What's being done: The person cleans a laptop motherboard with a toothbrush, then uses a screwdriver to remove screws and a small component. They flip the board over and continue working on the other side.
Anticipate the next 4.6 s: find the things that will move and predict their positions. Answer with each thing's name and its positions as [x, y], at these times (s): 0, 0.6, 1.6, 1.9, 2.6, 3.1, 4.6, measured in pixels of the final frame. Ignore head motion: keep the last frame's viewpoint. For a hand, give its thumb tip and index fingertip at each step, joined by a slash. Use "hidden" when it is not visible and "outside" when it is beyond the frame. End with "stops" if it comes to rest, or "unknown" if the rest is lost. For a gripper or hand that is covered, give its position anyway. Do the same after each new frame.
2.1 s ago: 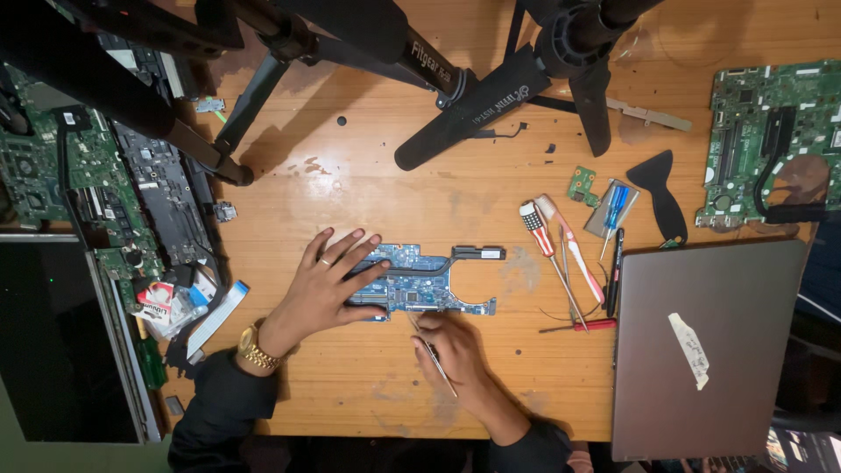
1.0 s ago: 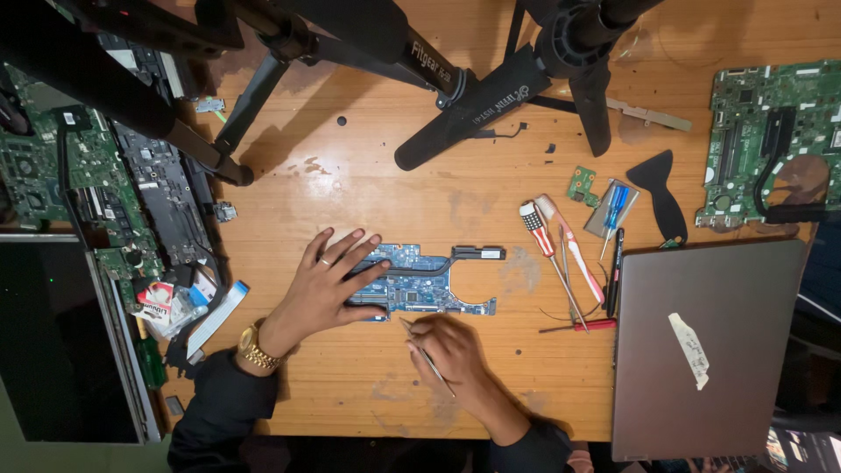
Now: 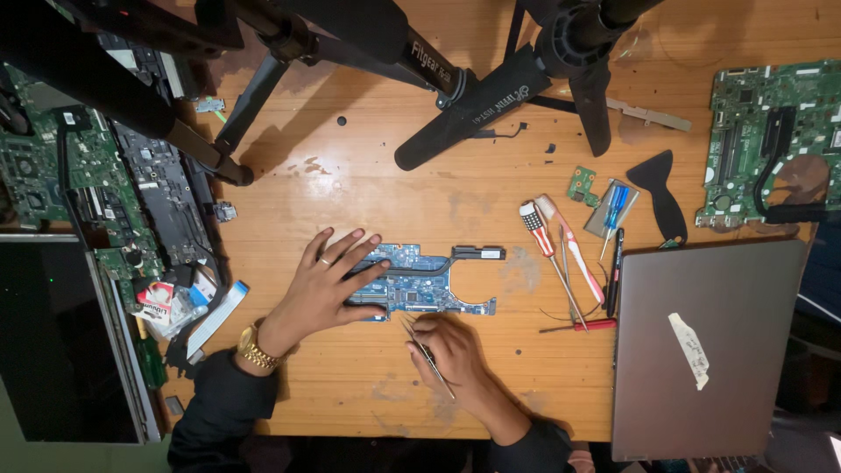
metal tweezers: [428, 359] [428, 359] [433, 354] [440, 358] [489, 336] stops
left hand: [384, 317]/[387, 266] [385, 317]/[387, 265] [384, 317]/[387, 267] [384, 324]/[377, 259] [286, 261]/[288, 252] [284, 290]/[294, 286] [319, 258]/[317, 251]
right hand: [407, 344]/[418, 336] [409, 344]/[419, 335] [410, 337]/[419, 330] [419, 349]/[419, 337] [514, 337]/[507, 326] [499, 344]/[495, 327] [380, 302]/[394, 301]

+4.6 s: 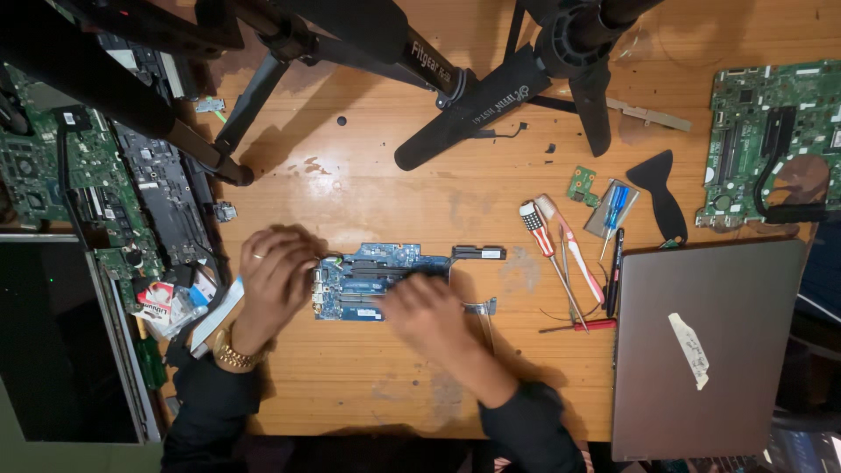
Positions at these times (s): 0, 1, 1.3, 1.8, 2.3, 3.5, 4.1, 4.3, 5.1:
blue laptop motherboard: [399, 277] [399, 277] [399, 277] [399, 277] [399, 277] [380, 302] [394, 269] stops
small power jack cable: [327, 258] [334, 261] [328, 261] [327, 262] [325, 263] [346, 249] [368, 294] [367, 278] [373, 280]
left hand: [317, 256]/[314, 249] [333, 278]/[335, 274] [318, 258]/[320, 252] [318, 260]/[318, 256] [335, 314]/[324, 293] [343, 317]/[335, 293] [360, 306]/[362, 291] [345, 288]/[350, 279] [362, 295]/[365, 288]
right hand: [378, 300]/[392, 299] [346, 273]/[342, 259] [337, 271]/[341, 259] [330, 282]/[329, 255] [336, 265]/[341, 259] [352, 243]/[354, 237] [383, 301]/[384, 291] [380, 288]/[380, 280] [382, 285]/[385, 275]

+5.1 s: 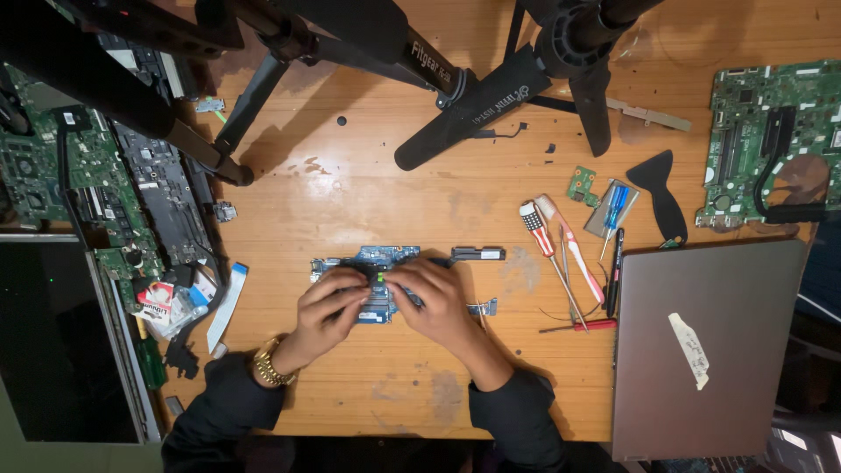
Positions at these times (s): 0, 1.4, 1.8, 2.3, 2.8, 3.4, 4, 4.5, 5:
small power jack cable: [374, 280] [365, 290] [360, 297] [365, 289] [373, 297] [378, 288] [377, 291] [374, 284] [365, 289]
left hand: [364, 296]/[366, 288] [347, 290]/[350, 282] [351, 294]/[353, 286] [356, 297]/[352, 283] [363, 296]/[365, 287] [379, 306]/[377, 297] [379, 306]/[376, 296] [324, 280]/[334, 274] [358, 302]/[360, 292]
right hand: [383, 285]/[386, 275] [378, 293]/[376, 285] [376, 309]/[368, 303] [384, 290]/[385, 285] [383, 305]/[397, 275] [385, 290]/[388, 280] [383, 292]/[387, 285] [385, 290]/[382, 285] [371, 301]/[373, 281]

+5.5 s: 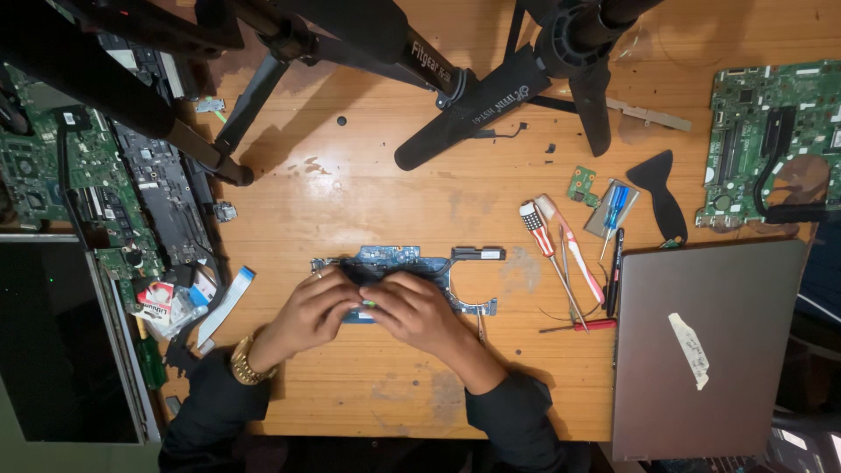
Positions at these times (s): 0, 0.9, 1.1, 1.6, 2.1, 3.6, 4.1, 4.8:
blue laptop motherboard: [398, 269] [398, 269] [398, 269] [424, 282] [422, 283] stops
small power jack cable: [365, 304] [345, 294] [339, 280] [341, 269] [333, 270] stops
white ribbon cable with blue tip: [226, 306] [226, 306] [226, 306] [196, 335] [210, 326] stops
left hand: [355, 303]/[356, 297] [338, 297]/[342, 289] [328, 285]/[339, 274] [282, 265]/[287, 256] [323, 281]/[306, 272] stops
right hand: [363, 315]/[367, 288] [347, 302]/[351, 289] [346, 281]/[354, 276] [346, 276]/[351, 273] [344, 270]/[349, 267] [336, 275]/[339, 259] [343, 270]/[347, 262] [343, 266]/[349, 266]

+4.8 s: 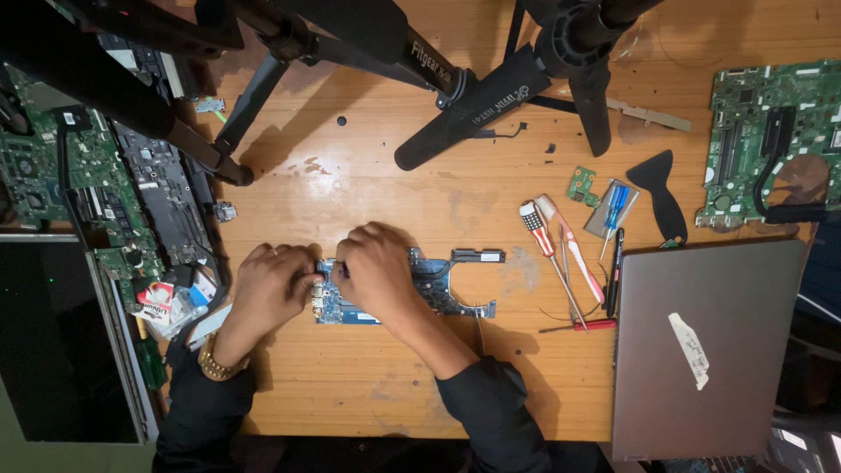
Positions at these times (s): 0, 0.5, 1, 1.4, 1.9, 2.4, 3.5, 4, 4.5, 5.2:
left hand: [323, 278]/[308, 272] [321, 278]/[309, 269] [323, 279]/[309, 272] [322, 273]/[306, 275] [329, 274]/[319, 274] [323, 273]/[321, 273] [324, 282]/[330, 278] [327, 278]/[324, 280] [325, 281]/[327, 280] [312, 265]/[307, 272]
right hand: [342, 265]/[347, 265] [340, 275]/[344, 260] [336, 269]/[345, 252] [351, 285]/[351, 279] [347, 282]/[350, 284] [348, 280]/[348, 275] [348, 279]/[349, 273] [349, 280]/[348, 275] [350, 281]/[348, 279] [352, 280]/[355, 276]

